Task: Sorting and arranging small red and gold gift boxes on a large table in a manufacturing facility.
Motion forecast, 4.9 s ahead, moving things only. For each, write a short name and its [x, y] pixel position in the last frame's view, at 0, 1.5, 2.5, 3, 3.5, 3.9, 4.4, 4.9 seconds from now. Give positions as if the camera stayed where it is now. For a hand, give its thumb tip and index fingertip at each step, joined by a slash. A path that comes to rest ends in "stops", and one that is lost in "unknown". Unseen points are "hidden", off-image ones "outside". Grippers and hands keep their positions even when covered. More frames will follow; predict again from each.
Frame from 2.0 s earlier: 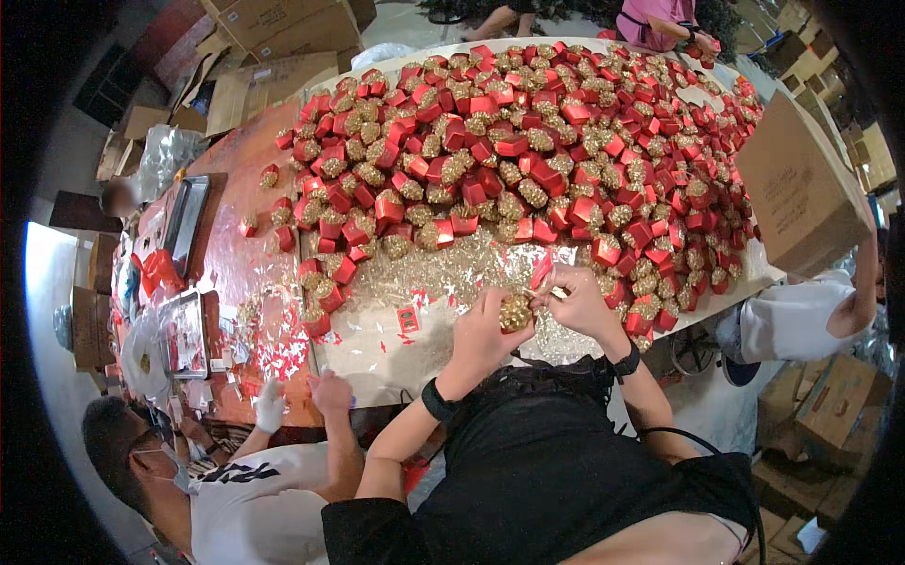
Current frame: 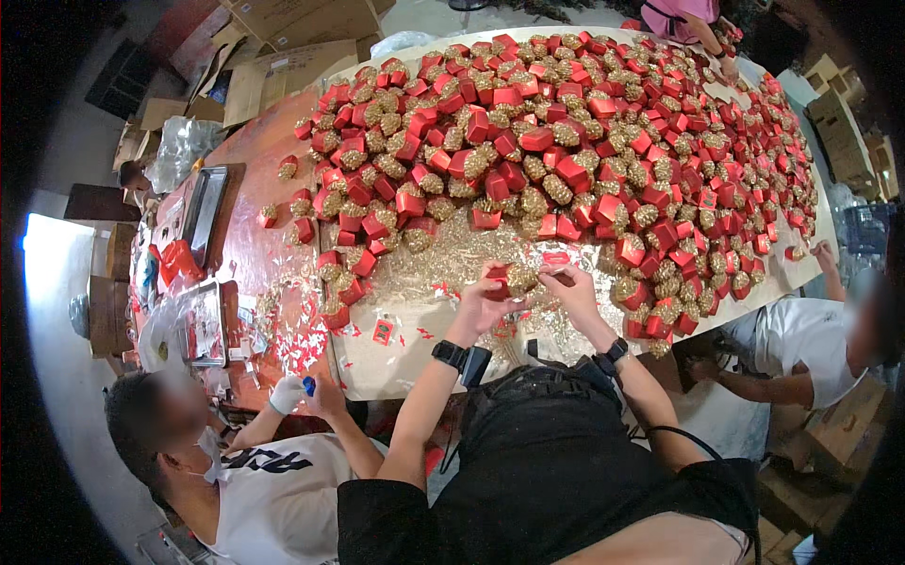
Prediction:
red pot ornament with gold top: [509, 280] [605, 220] hidden hidden hidden hidden hidden hidden
red pot ornament with gold top: hidden hidden hidden [504, 203] [520, 279] [528, 278] [537, 301] [545, 304]
small red paper tag: hidden hidden [527, 291] [569, 263] [567, 247] [575, 251] [573, 270] [575, 279]
left hand: [498, 283]/[500, 264] [475, 286]/[460, 262] [513, 250]/[520, 236] [514, 208]/[494, 198] [535, 281]/[512, 266] [541, 283]/[515, 273] [551, 314]/[525, 293] [548, 317]/[524, 289]
right hand: [545, 279]/[543, 272] [637, 253]/[637, 243] [544, 301]/[537, 312] [585, 267]/[567, 265] [562, 257]/[554, 248] [561, 262]/[558, 256] [567, 287]/[566, 288] [579, 295]/[573, 295]

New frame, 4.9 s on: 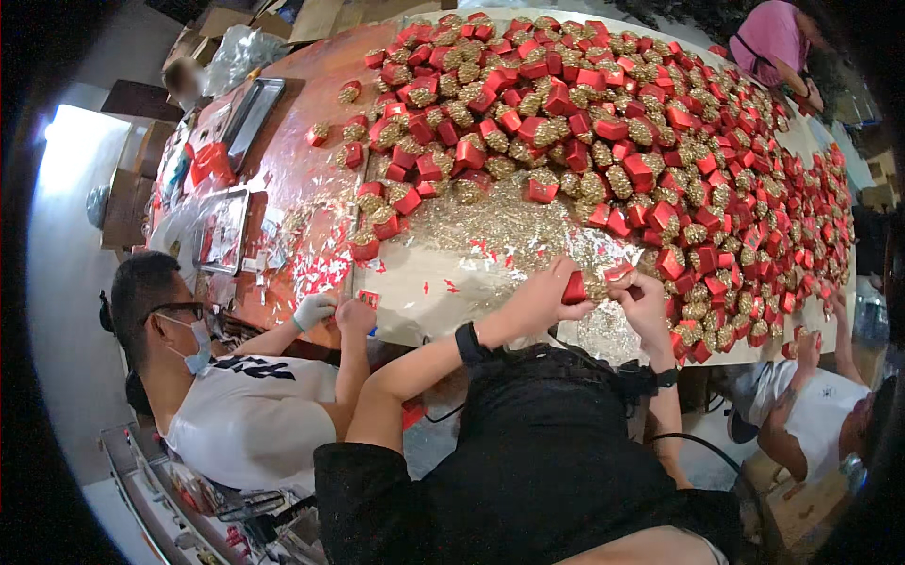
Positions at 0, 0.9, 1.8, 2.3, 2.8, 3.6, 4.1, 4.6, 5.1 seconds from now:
red pot ornament with gold top: [365, 244] [470, 277] [529, 287] [529, 287] [529, 287] [559, 276] [569, 280] [569, 290] [609, 303]
small red paper tag: hidden hidden hidden [533, 286] [584, 289] [599, 257] [604, 260] [599, 273] [638, 277]
left hand: [586, 302]/[569, 267] [485, 277]/[457, 259] [432, 296]/[422, 286] [540, 280]/[551, 243] [543, 249]/[521, 221] [572, 297]/[554, 263] [579, 300]/[564, 261] [578, 308]/[569, 272] [556, 274]/[544, 232]
right hand: [617, 290]/[613, 288] [581, 280]/[573, 281] [570, 299]/[564, 301] [540, 305]/[530, 264] [585, 296]/[574, 289] [585, 271]/[581, 263] [585, 269]/[586, 266] [595, 282]/[596, 286] [653, 302]/[651, 298]

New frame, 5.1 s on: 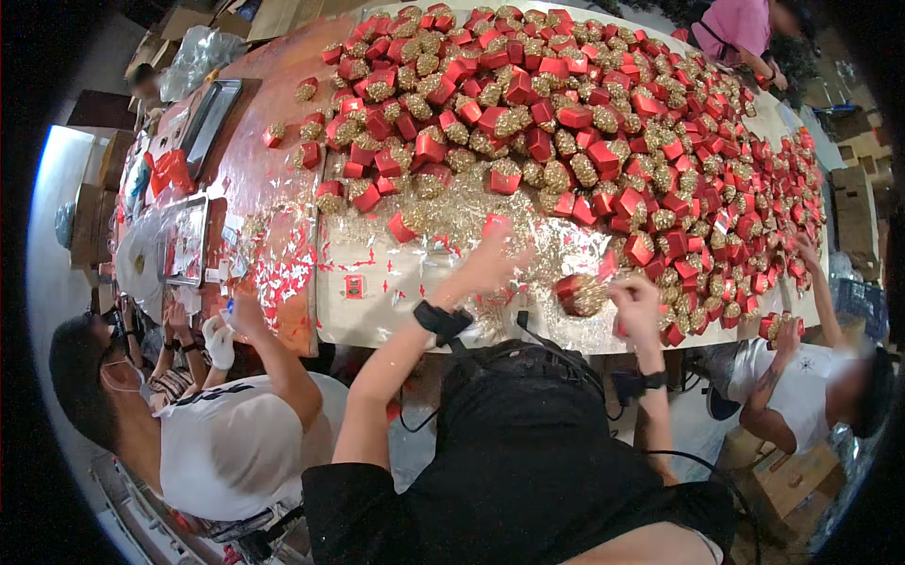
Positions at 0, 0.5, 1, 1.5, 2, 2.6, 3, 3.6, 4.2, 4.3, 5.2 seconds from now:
red pot ornament with gold top: [406, 225] [420, 229] [476, 259] [512, 249] [524, 261] [531, 272] [713, 193] hidden hidden hidden hidden
red pot ornament with gold top: [503, 177] [503, 177] [503, 177] [503, 177] [503, 177] [503, 177] [503, 177] [503, 177] [512, 179] [510, 184] [503, 258]
small red paper tag: [496, 225] [496, 225] [496, 225] [496, 225] [496, 225] [496, 225] [496, 225] [495, 226] [545, 266] [543, 266] [524, 220]
left hand: [523, 266]/[509, 224] [448, 248]/[417, 221] [485, 274]/[458, 253] [528, 266]/[501, 228] [536, 281]/[515, 236] [539, 294]/[523, 249] [377, 271]/[355, 269] [481, 270]/[450, 244] [522, 194]/[492, 169] [523, 196]/[494, 176] [512, 276]/[487, 240]
right hand: [624, 290]/[622, 286] [542, 261]/[539, 254] [516, 236]/[510, 236] [531, 232]/[528, 228] [549, 245]/[544, 247] [551, 259]/[550, 259] [712, 235]/[706, 224] [503, 218]/[490, 209] [558, 260]/[554, 252] [556, 261]/[554, 257] [523, 237]/[519, 230]

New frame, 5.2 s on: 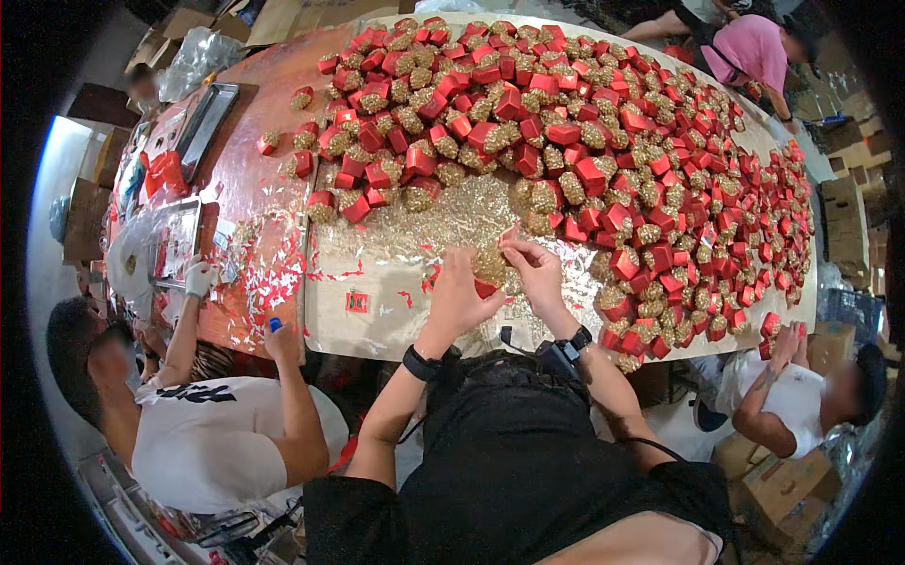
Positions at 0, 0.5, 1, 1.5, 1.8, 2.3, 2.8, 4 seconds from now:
red pot ornament with gold top: [488, 271] [497, 279] [513, 288] hidden hidden hidden hidden hidden
red pot ornament with gold top: [420, 194] [420, 194] [420, 194] [420, 194] [420, 194] [420, 194] [423, 190] [499, 270]
small red paper tag: [509, 234] [519, 246] [530, 258] hidden hidden hidden hidden hidden
small red paper tag: [358, 302] [358, 302] [358, 302] [385, 293] [394, 290] [487, 294] [524, 260] [528, 247]
left hand: [497, 290]/[472, 254] [509, 296]/[488, 260] [518, 305]/[506, 266] [365, 283]/[335, 277] [389, 294]/[378, 290] [491, 279]/[499, 264] [440, 202]/[410, 192] [509, 277]/[510, 242]
right hand: [508, 251]/[504, 244] [516, 260]/[515, 257] [530, 276]/[528, 274] [699, 254]/[693, 230] [545, 255]/[538, 248] [488, 289]/[487, 277] [539, 266]/[534, 279] [525, 246]/[525, 240]

